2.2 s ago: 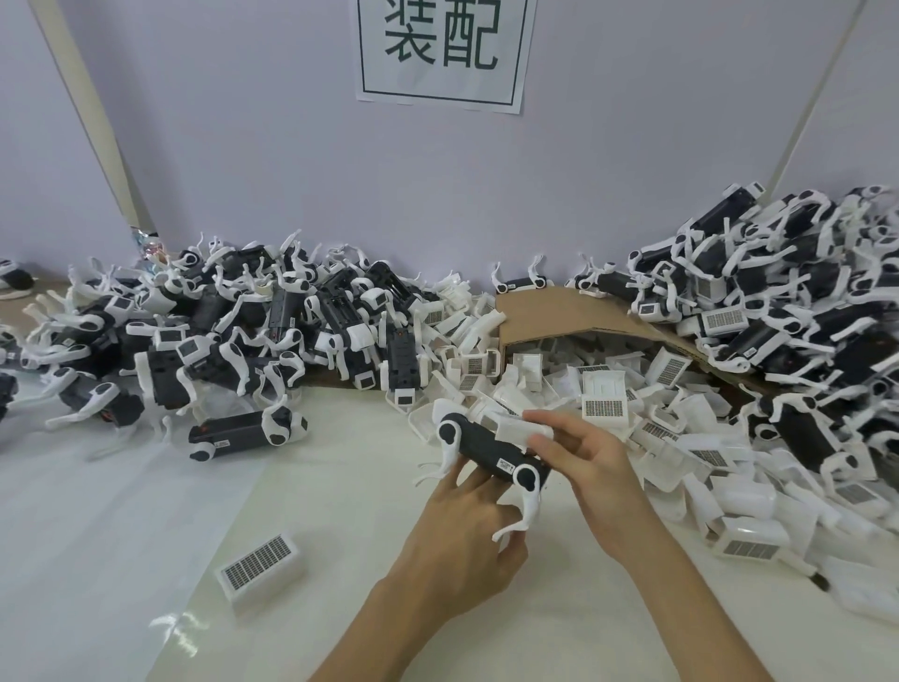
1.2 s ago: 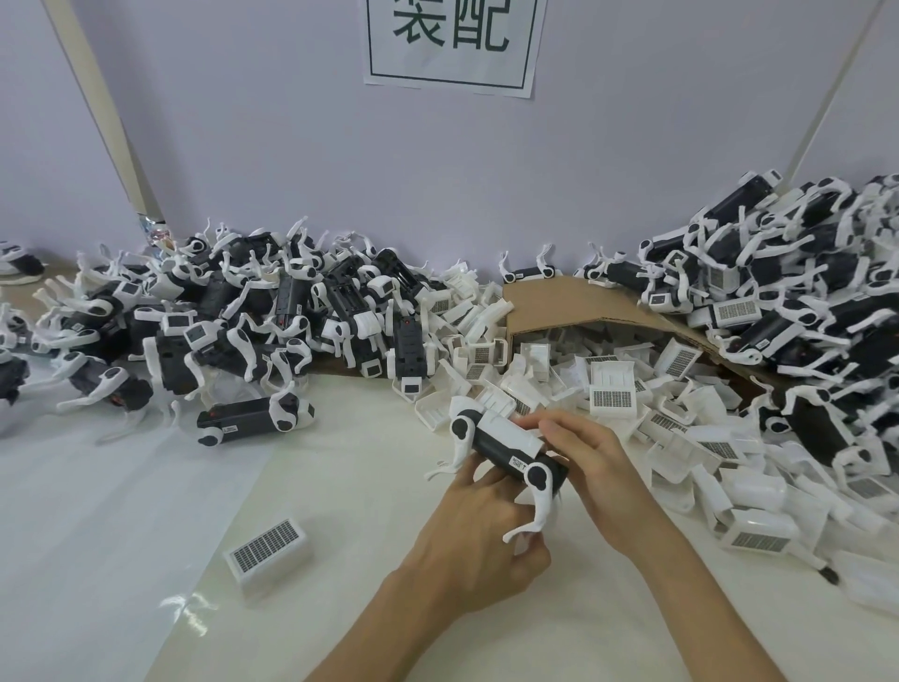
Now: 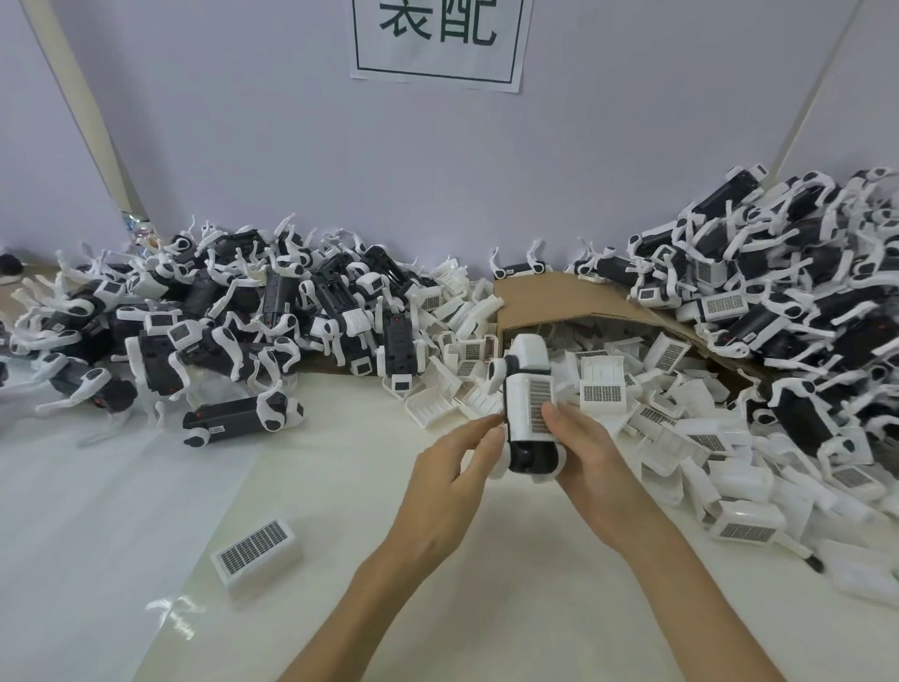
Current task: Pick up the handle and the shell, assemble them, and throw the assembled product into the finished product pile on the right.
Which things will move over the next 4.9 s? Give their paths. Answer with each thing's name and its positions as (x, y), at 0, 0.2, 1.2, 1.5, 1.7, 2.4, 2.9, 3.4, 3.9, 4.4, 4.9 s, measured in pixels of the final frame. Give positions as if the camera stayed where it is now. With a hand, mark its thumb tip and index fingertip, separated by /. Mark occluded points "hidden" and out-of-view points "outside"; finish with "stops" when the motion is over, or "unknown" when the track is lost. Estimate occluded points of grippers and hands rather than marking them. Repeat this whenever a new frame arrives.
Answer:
black toy body with white legs: (528, 411) (508, 421) (473, 438) (509, 489) (507, 484) outside hidden hidden hidden hidden hidden
white shell with grid panel: (531, 408) (509, 424) (473, 441) (508, 485) (505, 481) hidden hidden hidden hidden hidden hidden
black toy body with white legs: (399, 346) (399, 346) (399, 346) (399, 346) (399, 346) (399, 346) (399, 346) (399, 346) (421, 358) (420, 418) (451, 412)
white shell with grid panel: (603, 382) (603, 382) (603, 382) (603, 382) (603, 382) (603, 382) (603, 382) (595, 400) (578, 414) (548, 419) (560, 402)
left hand: (499, 430)/(526, 413) (500, 425)/(517, 426) (466, 408)/(496, 425) (515, 433)/(498, 495) (454, 393)/(485, 464) (400, 406)/(440, 425) (396, 413)/(395, 388) (404, 380)/(364, 363) (437, 353)/(434, 364) (377, 387)/(423, 378) (439, 411)/(440, 377)
right hand: (540, 399)/(507, 396) (513, 421)/(491, 408) (503, 425)/(481, 438) (546, 419)/(521, 414) (537, 428)/(513, 429) (648, 315)/(642, 303) (604, 446)/(627, 402) (596, 445)/(555, 422) (560, 422)/(577, 393) (545, 412)/(547, 402) (566, 395)/(562, 398)

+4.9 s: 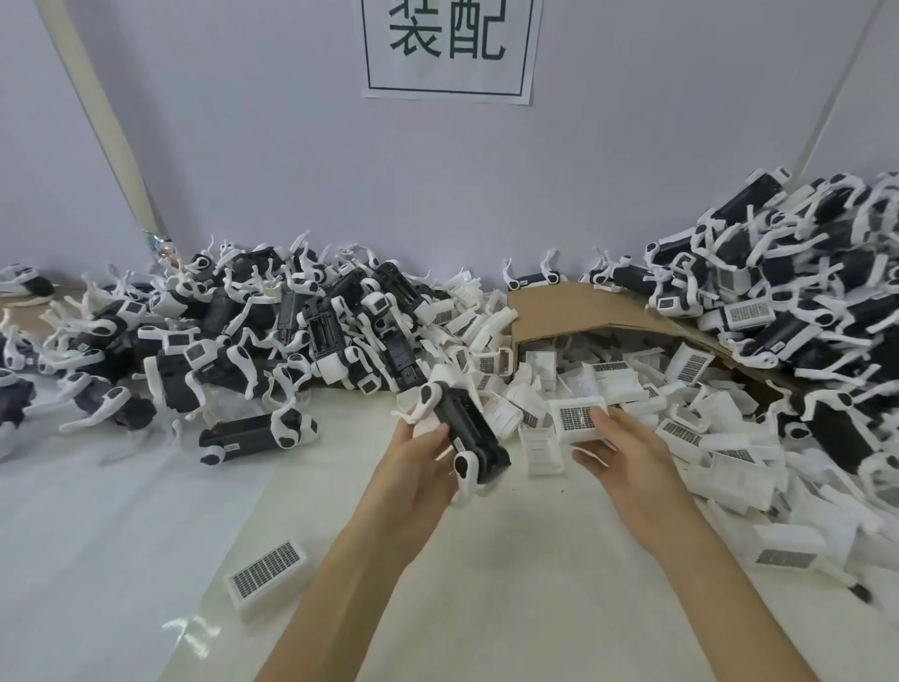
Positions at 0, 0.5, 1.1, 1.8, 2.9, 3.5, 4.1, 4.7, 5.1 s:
black toy body with white legs: (465, 429) (524, 476) (517, 471) (485, 465) (481, 450) (462, 444) (484, 440) (481, 454) (480, 456)
white shell with grid panel: (577, 418) (574, 464) (576, 449) (497, 456) (499, 429) (468, 436) (490, 443) (484, 461) (482, 463)
left hand: (453, 429)/(453, 393) (508, 476)/(519, 428) (507, 470)/(514, 425) (487, 460)/(496, 427) (476, 446)/(473, 416) (458, 443)/(459, 414) (489, 429)/(499, 408) (503, 432)/(485, 399) (499, 433)/(465, 388)
right hand: (584, 411)/(579, 414) (562, 412)/(535, 436) (568, 457)/(562, 430) (512, 473)/(480, 436) (506, 453)/(511, 412) (488, 476)/(479, 422) (502, 449)/(479, 428) (489, 462)/(476, 431) (486, 469)/(478, 440)

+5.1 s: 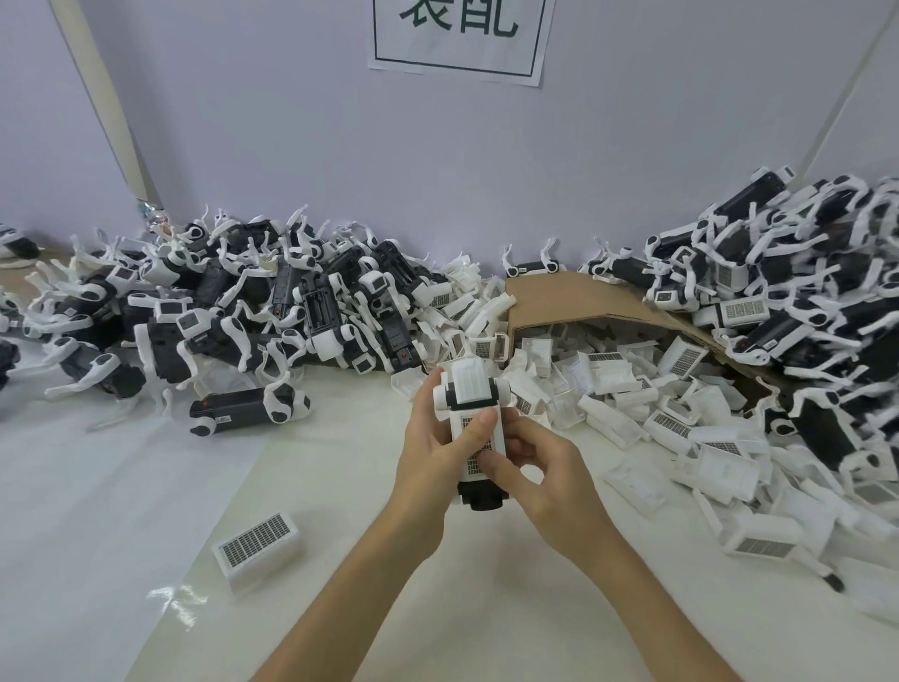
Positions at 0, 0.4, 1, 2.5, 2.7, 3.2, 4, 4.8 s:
black toy body with white legs: (476, 436) (483, 437) (489, 434) outside outside hidden hidden hidden
black toy body with white legs: (320, 311) (320, 311) (320, 311) (320, 311) (320, 311) (320, 311) (322, 309) (319, 331)
left hand: (496, 415)/(463, 370) (517, 427)/(483, 361) (526, 449)/(514, 406) (457, 411)/(486, 417) (465, 422)/(490, 422) (356, 544)/(341, 445) (355, 339)/(301, 300) (348, 327)/(307, 319)
right hand: (481, 450)/(474, 422) (546, 410)/(555, 374) (525, 419)/(529, 413) (675, 314)/(666, 305) (593, 419)/(587, 399) (586, 439)/(614, 393) (537, 429)/(544, 423) (547, 434)/(545, 382)

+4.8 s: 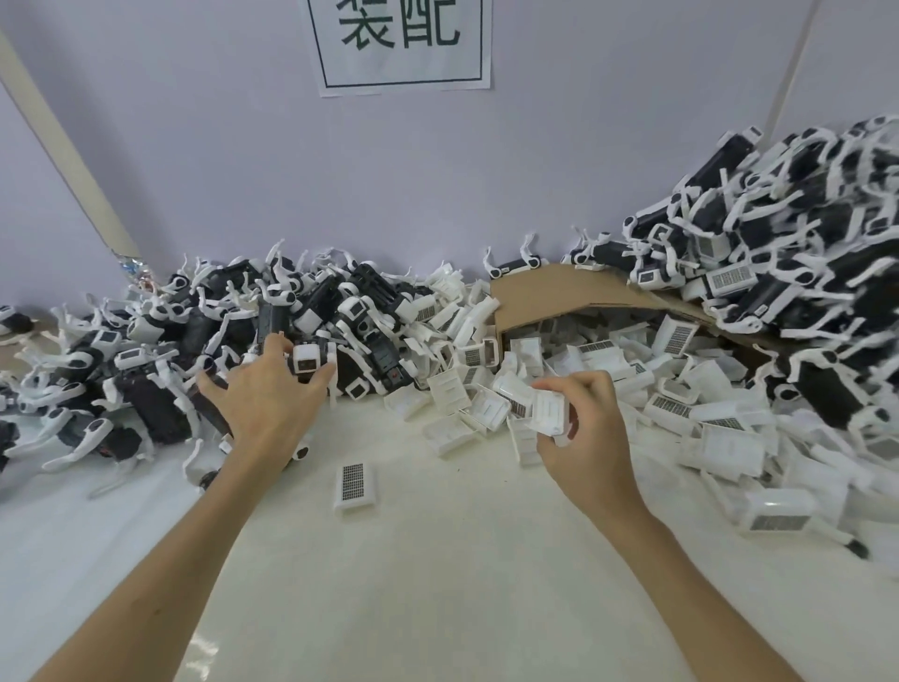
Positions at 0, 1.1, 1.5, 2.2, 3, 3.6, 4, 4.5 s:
black toy body with white legs: (301, 366) (453, 469) (470, 488) (458, 467) (463, 466) (460, 460) (441, 472) (411, 441)
white shell with grid panel: (548, 412) (511, 425) (475, 451) (475, 445) (476, 446) (470, 440) (449, 446) (419, 441)
left hand: (329, 357)/(288, 356) (407, 435)/(444, 451) (431, 449)/(453, 462) (425, 447)/(451, 438) (421, 438)/(446, 445) (419, 435)/(446, 431) (428, 447)/(460, 440) (449, 465)/(425, 420)
right hand: (541, 436)/(531, 385) (505, 415)/(505, 414) (468, 451)/(469, 447) (449, 493)/(452, 440) (452, 495)/(457, 442) (452, 479)/(455, 427) (453, 479)/(450, 394) (451, 461)/(443, 430)

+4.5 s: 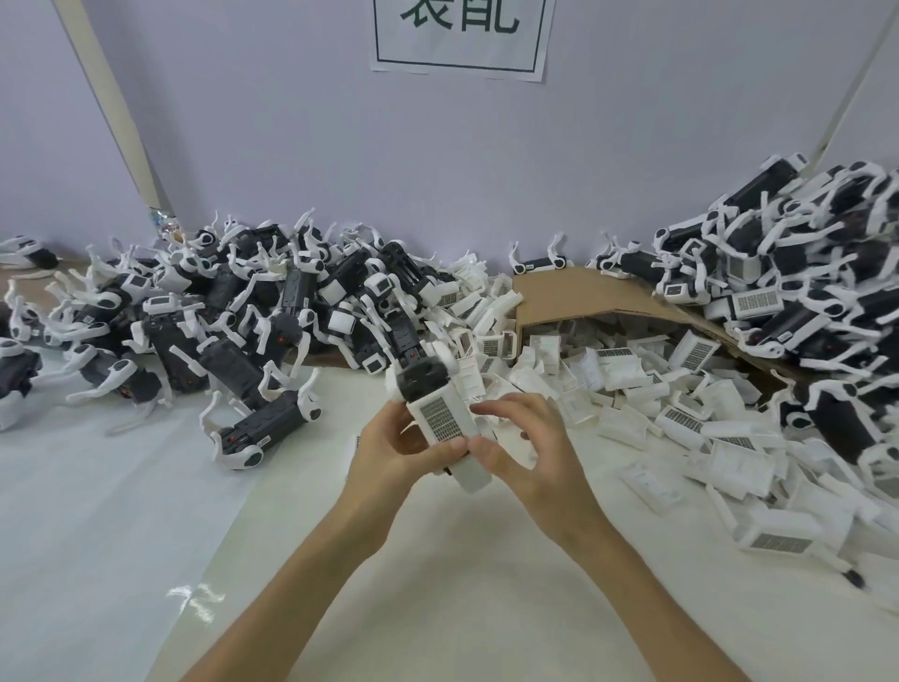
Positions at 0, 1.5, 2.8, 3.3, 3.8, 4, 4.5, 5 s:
black toy body with white legs: (440, 415) (462, 449) outside hidden hidden hidden hidden hidden
white shell with grid panel: (442, 418) (458, 461) outside hidden hidden hidden hidden hidden
black toy body with white legs: (268, 423) (268, 423) (268, 423) (268, 423) (263, 421) (265, 421) (387, 402) (428, 419)
white shell with grid panel: hidden hidden hidden hidden (562, 423) (561, 417) (544, 398) (489, 436)
left hand: (469, 445)/(447, 399) (474, 474)/(457, 448) (341, 378)/(379, 368) (337, 397)/(316, 375) (326, 423)/(269, 372) (298, 434)/(278, 393) (391, 384)/(375, 358) (419, 409)/(433, 379)
right hand: (474, 440)/(467, 410) (482, 461)/(485, 405) (874, 125)/(850, 133) (563, 430)/(566, 404) (564, 431)/(545, 421) (577, 408)/(551, 394) (527, 413)/(529, 397) (483, 438)/(486, 401)

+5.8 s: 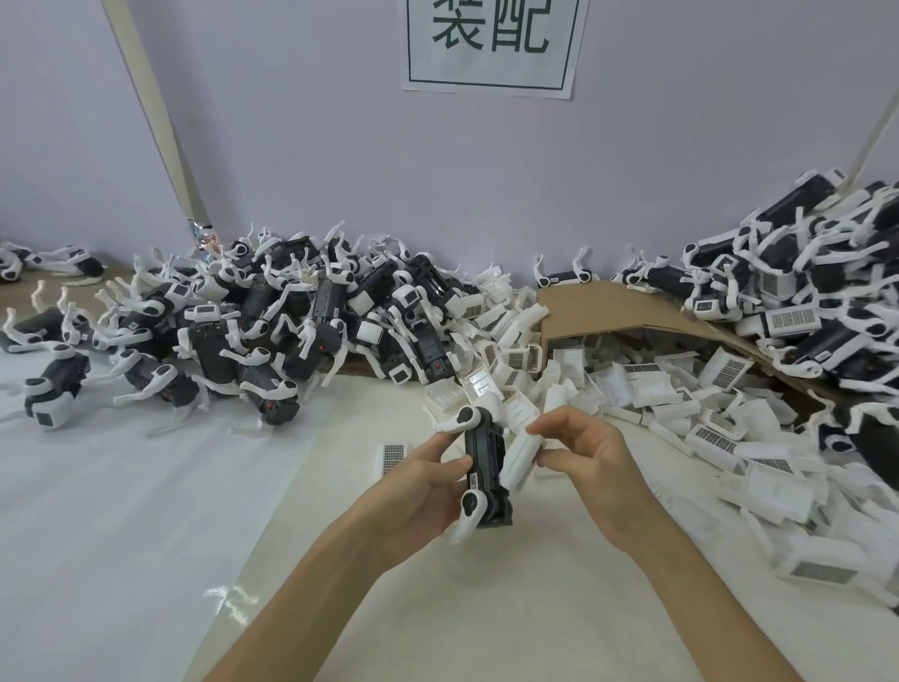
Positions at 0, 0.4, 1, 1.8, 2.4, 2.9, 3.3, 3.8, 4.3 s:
black toy body with white legs: (485, 464) (487, 461) (480, 455) (479, 444) (473, 446) (483, 484) (498, 503) outside hidden
white shell with grid panel: (520, 458) (510, 451) (491, 456) (482, 452) (476, 448) (482, 481) (496, 497) hidden hidden
left hand: (478, 461)/(498, 421) (476, 461)/(495, 419) (467, 457)/(483, 416) (470, 423)/(494, 416) (485, 433)/(495, 422) (497, 441)/(511, 473) (473, 425)/(493, 470) (419, 411)/(441, 430) (358, 402)/(347, 394)
right hand: (534, 458)/(526, 436) (508, 454)/(512, 417) (494, 459)/(509, 448) (487, 448)/(503, 421) (473, 463)/(484, 438) (529, 425)/(513, 414) (529, 437)/(505, 437) (824, 149)/(855, 141) (580, 450)/(584, 437)

